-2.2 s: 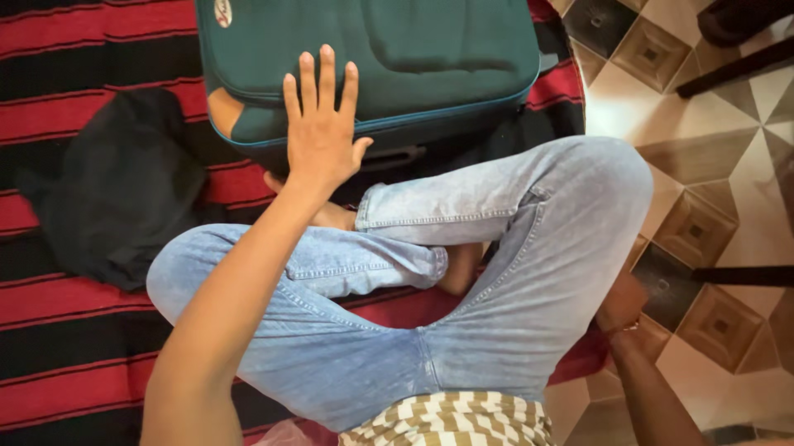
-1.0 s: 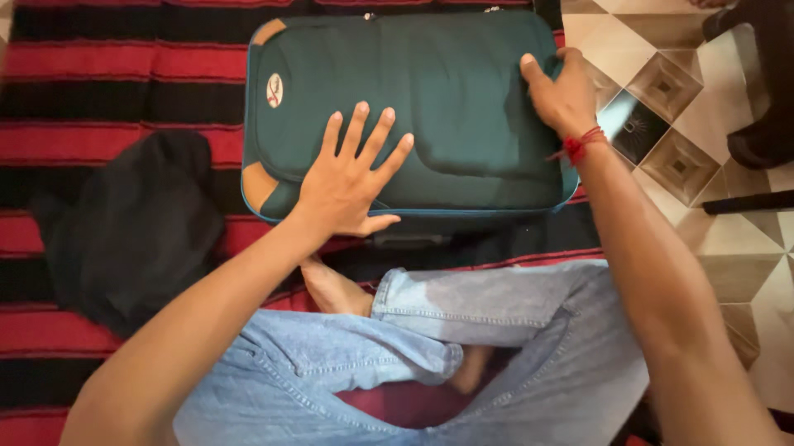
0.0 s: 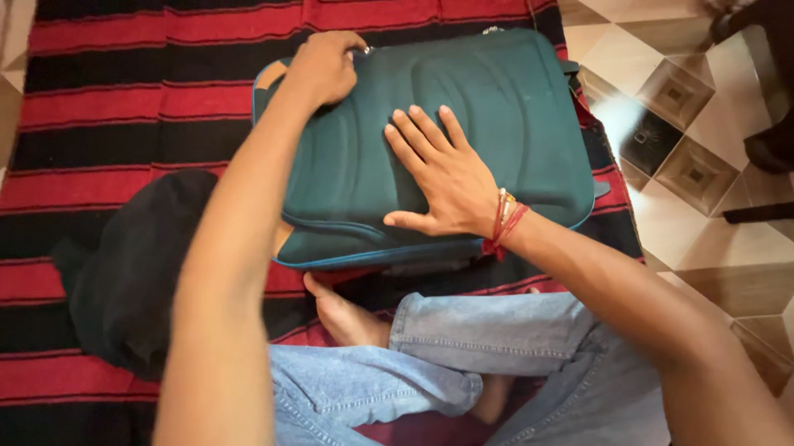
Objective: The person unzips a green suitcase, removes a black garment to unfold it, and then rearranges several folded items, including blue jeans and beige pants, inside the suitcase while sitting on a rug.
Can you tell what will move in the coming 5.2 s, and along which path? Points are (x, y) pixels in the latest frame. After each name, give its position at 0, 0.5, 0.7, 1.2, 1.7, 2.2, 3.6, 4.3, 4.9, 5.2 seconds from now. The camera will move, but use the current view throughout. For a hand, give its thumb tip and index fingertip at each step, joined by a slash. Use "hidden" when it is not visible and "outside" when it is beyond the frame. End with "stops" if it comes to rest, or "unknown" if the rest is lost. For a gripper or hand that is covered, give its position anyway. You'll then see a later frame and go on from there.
green suitcase: (424, 149) (425, 146) (425, 147) (439, 158) (426, 157) (417, 157) (434, 156) (429, 143) (436, 149) (448, 158)
left hand: (348, 58)/(361, 46) (354, 51)/(371, 46) (358, 50)/(364, 45) (342, 58)/(350, 60) (342, 62)/(354, 67) (342, 68)/(349, 71) (468, 275)/(507, 214) (476, 260)/(504, 200) (492, 257)/(514, 198) (507, 256)/(529, 200)
right hand: (385, 218)/(391, 124) (387, 222)/(394, 128) (388, 222)/(393, 129) (396, 217)/(393, 138) (387, 209)/(387, 135) (386, 221)/(392, 155) (535, 25)/(522, 26) (567, 30)/(560, 24) (621, 72)/(603, 70) (633, 103)/(619, 102)

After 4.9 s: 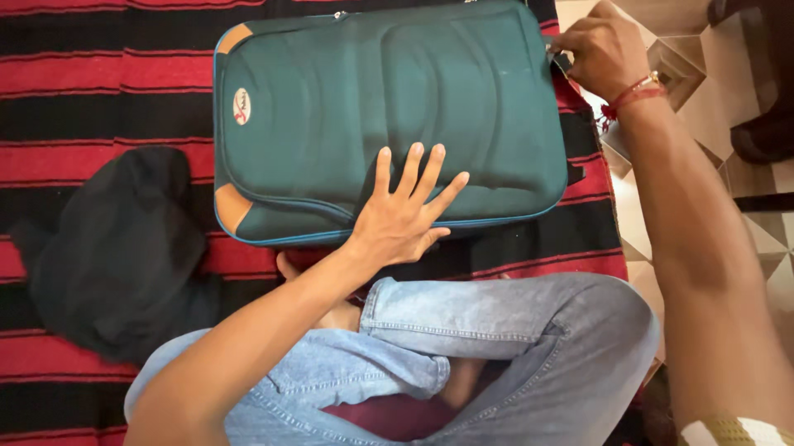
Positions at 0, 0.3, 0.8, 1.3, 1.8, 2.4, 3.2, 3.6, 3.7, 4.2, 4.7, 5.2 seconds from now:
green suitcase: (390, 124) (400, 130) (399, 134) (401, 139) (388, 143) (372, 144) (360, 145) (354, 156) (357, 156) (359, 157) (368, 153) (367, 141)
left hand: (444, 234)/(464, 174) (458, 233)/(478, 176) (463, 230)/(481, 172) (460, 233)/(476, 177) (452, 235)/(465, 178) (398, 248)/(411, 213) (303, 267)/(291, 271) (261, 271)/(245, 276) (248, 272)/(231, 280) (221, 270)/(207, 282) (200, 232)/(184, 246) (180, 164)/(172, 170)
right hand: (577, 54)/(560, 52) (586, 85)/(573, 85) (605, 151)/(585, 147) (604, 219)/(575, 208) (520, 238)/(511, 228) (415, 251)/(411, 250) (343, 262)/(346, 255) (374, 246)/(374, 237) (375, 244)/(374, 236) (371, 242)/(372, 237) (379, 227)/(378, 222) (387, 244)/(384, 237)

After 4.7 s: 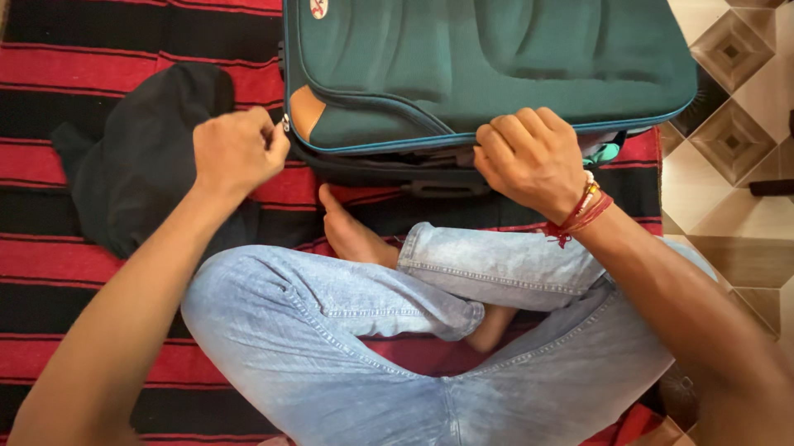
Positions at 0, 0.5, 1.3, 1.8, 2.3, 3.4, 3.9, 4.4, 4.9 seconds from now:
green suitcase: (481, 64) (480, 46) (489, 43) (493, 16) (495, 13) (565, 97) (542, 110) (510, 73) (502, 109)
left hand: (283, 126)/(266, 138) (269, 53)/(260, 57) outside outside outside (474, 199)/(469, 180) (458, 227)/(459, 221) (453, 225)/(446, 216) (439, 226)/(436, 220)
right hand: (481, 142)/(485, 135) (480, 163)/(483, 154) (480, 176)/(484, 167) (481, 171)/(485, 162) (479, 172)/(486, 162) (556, 91)/(575, 81) unknown

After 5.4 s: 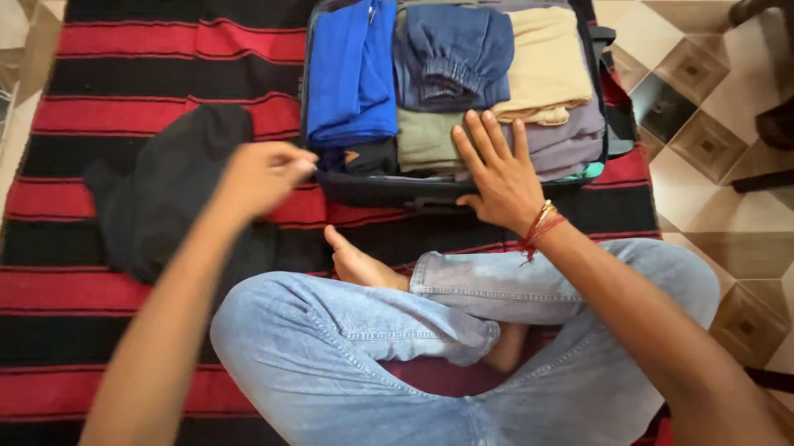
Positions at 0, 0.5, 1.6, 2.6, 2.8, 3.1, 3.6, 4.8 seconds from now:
black garment: (167, 198) (177, 196) (424, 187) (428, 181) (407, 140) (433, 130) (436, 123) (364, 195)
left hand: (315, 160)/(315, 160) (213, 206)/(210, 186) (342, 111)/(311, 90) (371, 150)/(366, 187) (328, 99)/(362, 91) (308, 72)/(282, 133) (227, 92)/(201, 99) (262, 180)/(241, 178)
right hand: (461, 202)/(455, 127) (429, 216)/(423, 159) (503, 189)/(508, 179) (433, 291)/(490, 137) (429, 262)/(463, 189) (572, 156)/(555, 156) (606, 132)/(674, 50) (494, 174)/(494, 187)

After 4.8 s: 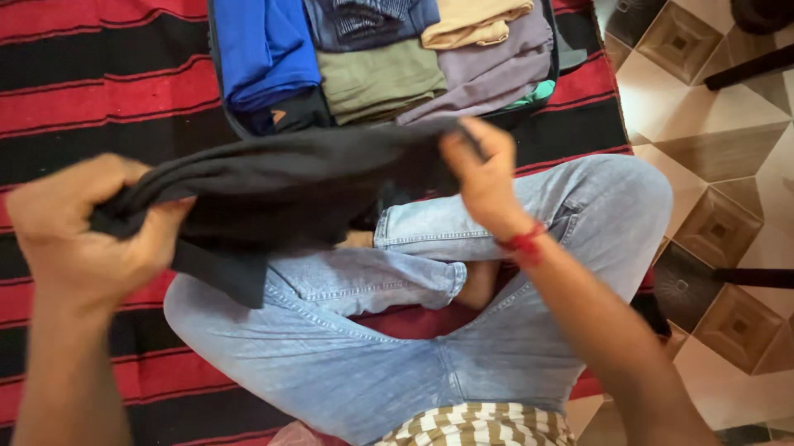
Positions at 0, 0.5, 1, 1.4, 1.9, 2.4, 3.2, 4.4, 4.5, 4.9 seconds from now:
green suitcase: (385, 52) (385, 52) (385, 52) (385, 52) (385, 52) (385, 52) (385, 52) (381, 25) (380, 22) (357, 20)
black garment: (292, 192) (282, 177) (250, 169) (290, 151) (336, 166) (326, 188) (386, 249) (348, 191) stops
left hand: (176, 188)/(150, 190) (288, 207)/(278, 193) (181, 144)/(184, 114) (172, 105)/(174, 91) (149, 117)/(123, 81) (183, 240)/(157, 184) (344, 343)/(349, 307) (356, 180)/(357, 175) (365, 177)/(358, 173) (388, 215)/(393, 192)
right hand: (447, 140)/(449, 154) (361, 230)/(327, 132) (431, 151)/(414, 122) (479, 152)/(477, 112) (497, 161)/(533, 113) (543, 184)/(560, 159) (503, 261)/(498, 229) (443, 163)/(456, 152) (441, 164)/(457, 154) (388, 162)/(407, 150)

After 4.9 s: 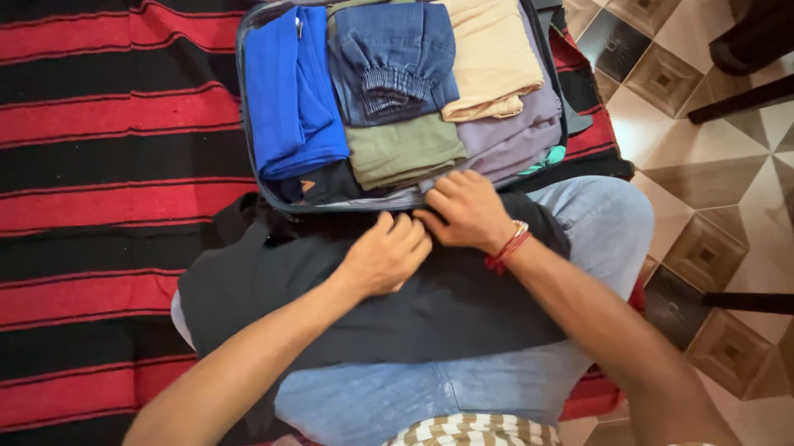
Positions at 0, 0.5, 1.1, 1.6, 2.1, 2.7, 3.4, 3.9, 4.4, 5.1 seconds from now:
green suitcase: (403, 99) (401, 103) (421, 81) stops
folded dark blue jeans: (393, 63) (393, 63) (393, 63) (393, 50) (402, 66) (415, 85) (423, 108) (412, 90) (407, 84) (411, 99)
left hand: (409, 260)/(416, 238) (419, 228)/(406, 229) (410, 151)/(397, 97) (395, 135)/(376, 92) (377, 133)/(335, 81) (408, 143)/(380, 89) (415, 181)/(376, 99) (405, 183)/(417, 140) (405, 184)/(413, 143) (409, 167)/(415, 138)
right hand: (413, 212)/(432, 201) (433, 231)/(434, 222) (410, 104)/(407, 21) (395, 107)/(400, 34) unknown

